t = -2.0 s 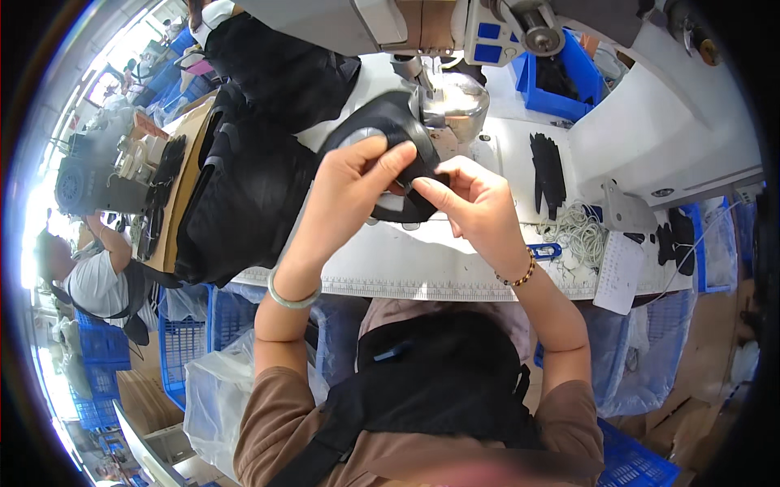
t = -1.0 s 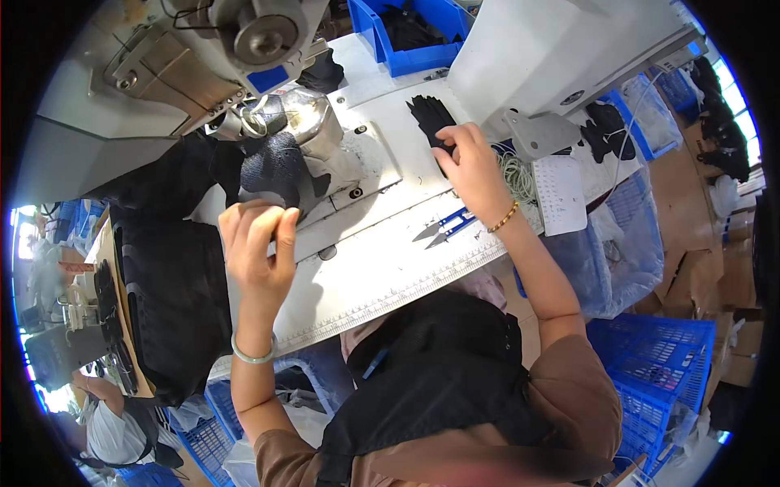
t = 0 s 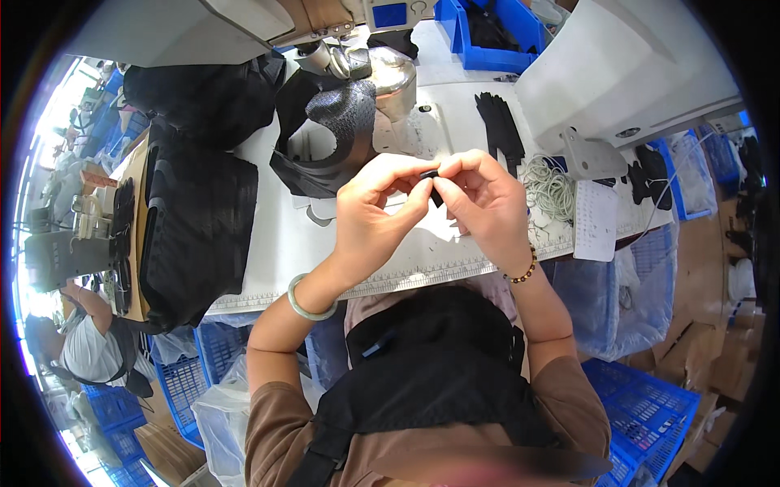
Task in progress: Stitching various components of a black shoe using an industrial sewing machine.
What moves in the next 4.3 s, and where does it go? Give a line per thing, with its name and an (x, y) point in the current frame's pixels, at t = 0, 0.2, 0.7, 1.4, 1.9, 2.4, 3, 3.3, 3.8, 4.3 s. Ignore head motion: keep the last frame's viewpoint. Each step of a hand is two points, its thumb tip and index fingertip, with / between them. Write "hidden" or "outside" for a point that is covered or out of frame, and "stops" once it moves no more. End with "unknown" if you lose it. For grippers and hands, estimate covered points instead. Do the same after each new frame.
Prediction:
black shoe upper: (331, 128) (331, 128) (331, 128) (331, 128) (344, 133) (349, 134) stops
short black webbing strip: (433, 185) (430, 182) (415, 181) (365, 169) (348, 100) stops
left hand: (427, 186)/(432, 165) (422, 182)/(425, 165) (402, 181)/(406, 173) (352, 170)/(355, 167) (325, 103)/(329, 111) (330, 103)/(328, 112) (337, 102)/(333, 116) stops
right hand: (440, 184)/(443, 173) (437, 182)/(442, 173) (432, 190)/(441, 162) (409, 183)/(411, 145) (375, 133)/(397, 115) (379, 137)/(369, 105) (380, 141)/(369, 109) stops

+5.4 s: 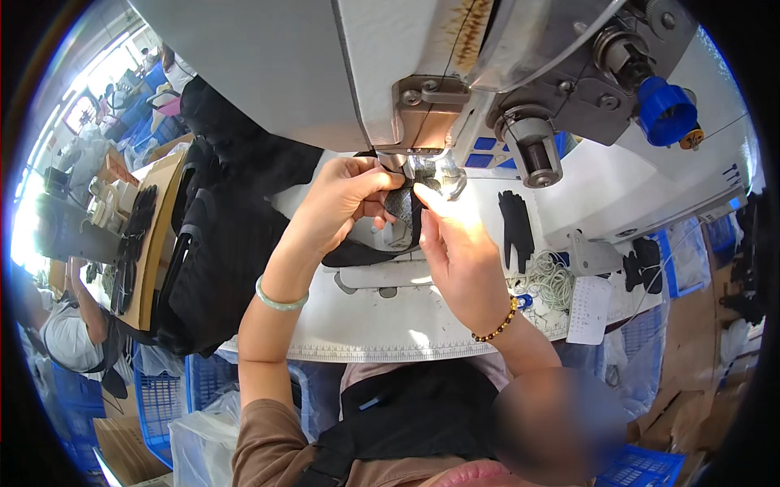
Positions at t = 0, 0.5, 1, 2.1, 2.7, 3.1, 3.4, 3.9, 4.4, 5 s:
black shoe upper: (392, 225) (392, 227) (398, 238) (323, 271) (291, 283) (305, 283) (298, 287) (103, 288) (192, 197) (202, 180)
short black webbing strip: (409, 183) (406, 182) hidden hidden (307, 264) (339, 294) hidden hidden hidden hidden
left hand: (394, 174)/(400, 181) (394, 166)/(398, 178) (403, 166)/(405, 180) (332, 284)/(325, 272) (324, 291)/(333, 285) (331, 294)/(335, 281) (336, 295)/(347, 290) (98, 296)/(83, 266) (166, 227)/(174, 220) (155, 224)/(165, 228)
right hand: (421, 225)/(424, 197) (420, 226)/(427, 198) (438, 223)/(458, 217) (362, 271)/(346, 249) (330, 277)/(325, 261) (372, 322)/(338, 319) (345, 301)/(333, 280) (326, 349)/(300, 324) (352, 279)/(328, 271) (359, 282)/(339, 279)

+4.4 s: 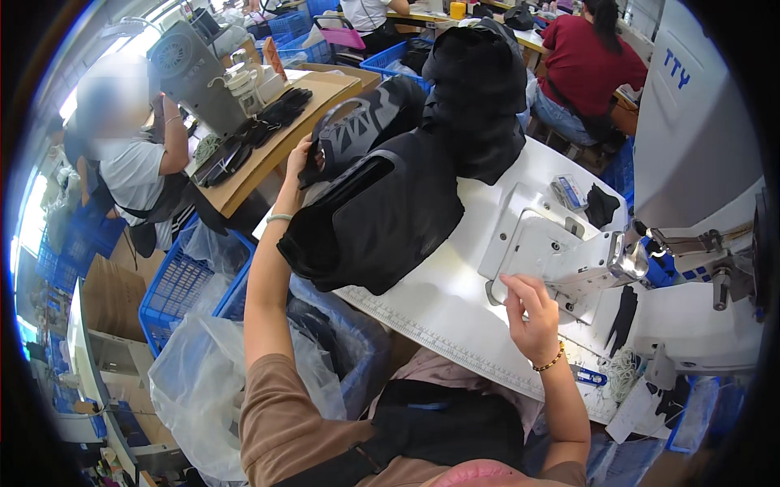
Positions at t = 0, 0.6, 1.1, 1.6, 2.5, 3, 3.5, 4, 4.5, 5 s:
black shoe upper: (363, 124) (379, 115) (386, 103) (397, 100) stops
black shoe upper: hidden hidden hidden hidden (392, 203) (446, 210) (541, 233) (557, 254) (538, 255) (549, 257)
black shoe upper: hidden hidden hidden hidden hidden (476, 283) (460, 316) (400, 261) (379, 200) (379, 200)
left hand: (312, 134)/(322, 133) (308, 124)/(312, 134) (353, 143)/(349, 130) (376, 270)/(361, 220) (329, 219)/(312, 229) (419, 253)/(418, 232) (454, 331)/(445, 298) (339, 253)/(341, 222) (274, 141)/(276, 136) (570, 249)/(552, 261)
right hand: (512, 293)/(505, 277) (512, 299)/(505, 288) (501, 304)/(493, 295) (503, 316)/(495, 305) (522, 321)/(517, 313) (493, 357)/(520, 282) (542, 286)/(523, 306) (562, 279)/(559, 277) (552, 306)/(552, 278) (583, 306)/(566, 285)

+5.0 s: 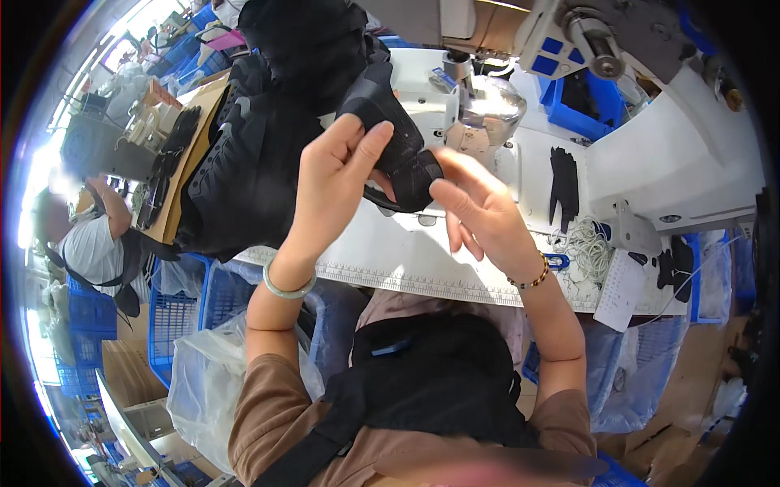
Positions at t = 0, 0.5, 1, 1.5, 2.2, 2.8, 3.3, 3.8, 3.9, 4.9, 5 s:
black shoe upper: (392, 144) (458, 133) (440, 133) stops
short black webbing strip: hidden hidden hidden hidden hidden hidden (491, 236) (490, 228) (489, 225) (481, 209) (474, 192)
small bunch of black strips: hidden hidden hidden (570, 176) (475, 219) (470, 230) stops
left hand: (391, 123)/(385, 145) (451, 77)/(449, 88) (428, 163)/(428, 146) (431, 214)/(441, 215) (474, 207)/(468, 211) (456, 216)/(455, 197) (477, 236)/(497, 223) (483, 225)/(488, 212) (481, 224)/(486, 211) (463, 209)/(464, 207) (454, 191)/(453, 188)
right hand: (443, 177)/(429, 164) (478, 148)/(472, 158) (550, 196)/(557, 190) (557, 187)/(573, 183) (469, 244)/(482, 238) (474, 257)/(486, 248) (499, 246)/(496, 241) (502, 226)/(505, 217) (499, 225)/(501, 214) (483, 227)/(489, 197) (481, 217)/(494, 180)

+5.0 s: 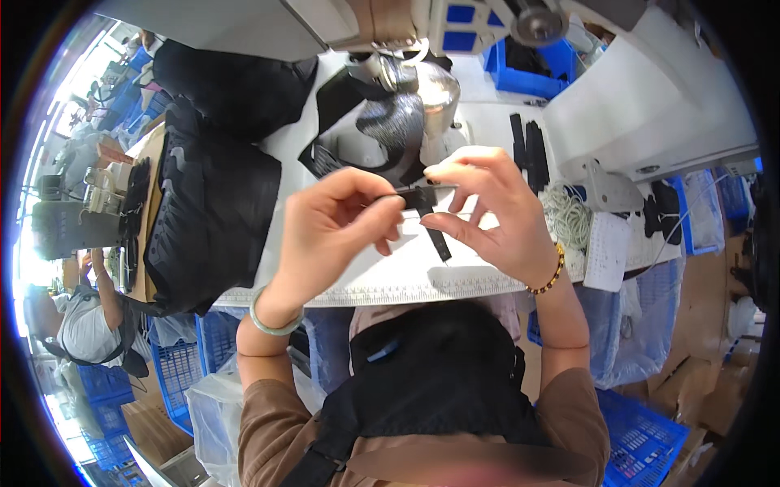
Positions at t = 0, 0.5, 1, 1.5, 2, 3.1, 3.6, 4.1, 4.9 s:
black shoe upper: (378, 124) (384, 146) (380, 150) (377, 151) (371, 157) (375, 157) (381, 158) (379, 164) (266, 227)
short black webbing strip: (418, 197) (390, 121) (391, 109) (395, 109) (391, 102) (384, 100) (389, 99) (349, 132) (280, 200)
left hand: (395, 203)/(394, 198) (367, 108)/(367, 117) (371, 109)/(367, 120) (378, 109)/(366, 123) (375, 98)/(379, 105) (370, 75)/(373, 91) (367, 89)/(374, 100) (370, 100)/(365, 112) (314, 228)/(325, 217)
right hand: (432, 221)/(438, 179) (415, 150)/(438, 139) (414, 156)/(408, 116) (416, 154)/(408, 116) (409, 150)/(407, 107) (418, 127)/(451, 114) (422, 145)/(449, 129) (434, 134)/(437, 110) (304, 208)/(309, 203)

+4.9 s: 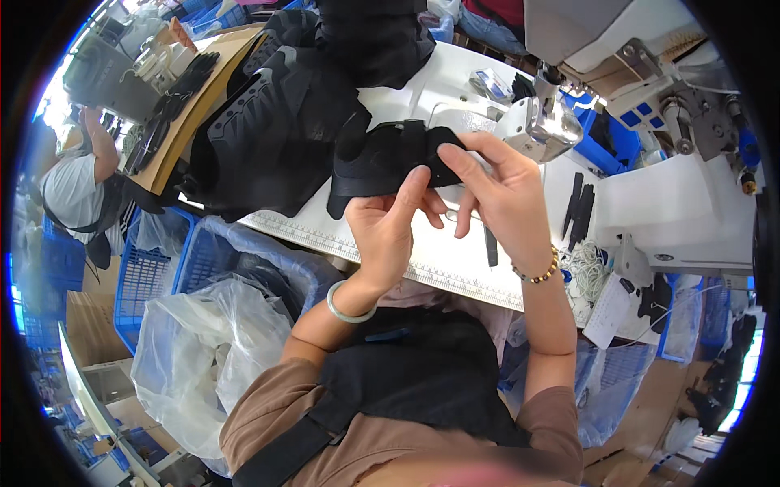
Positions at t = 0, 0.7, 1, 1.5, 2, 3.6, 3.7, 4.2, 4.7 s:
black shoe upper: (390, 156) (404, 157) (397, 173) (155, 82) (276, 61) (308, 29) stops
black shoe upper: (274, 131) (274, 131) (274, 131) (274, 131) (274, 131) (456, 148) (457, 144) (505, 136) (509, 140)
short black webbing strip: (414, 140) (438, 184) hidden hidden hidden hidden hidden hidden hidden
short black webbing strip: (414, 140) (438, 184) hidden hidden hidden hidden hidden hidden hidden
left hand: (429, 179)/(437, 176) (426, 179)/(435, 171) (442, 209)/(454, 203) (90, 102)/(101, 78) (233, 85)/(239, 81) (424, 123)/(441, 131) (468, 128)/(467, 150) (513, 88)/(512, 95) (515, 91)/(515, 106)
right hand: (452, 156)/(443, 155) (463, 223)/(439, 201) (455, 200)/(461, 172) (401, 222)/(400, 182) (445, 167)/(435, 152) (463, 218)/(449, 197) (483, 196)/(471, 187) (522, 148)/(511, 153) (528, 153)/(516, 152)

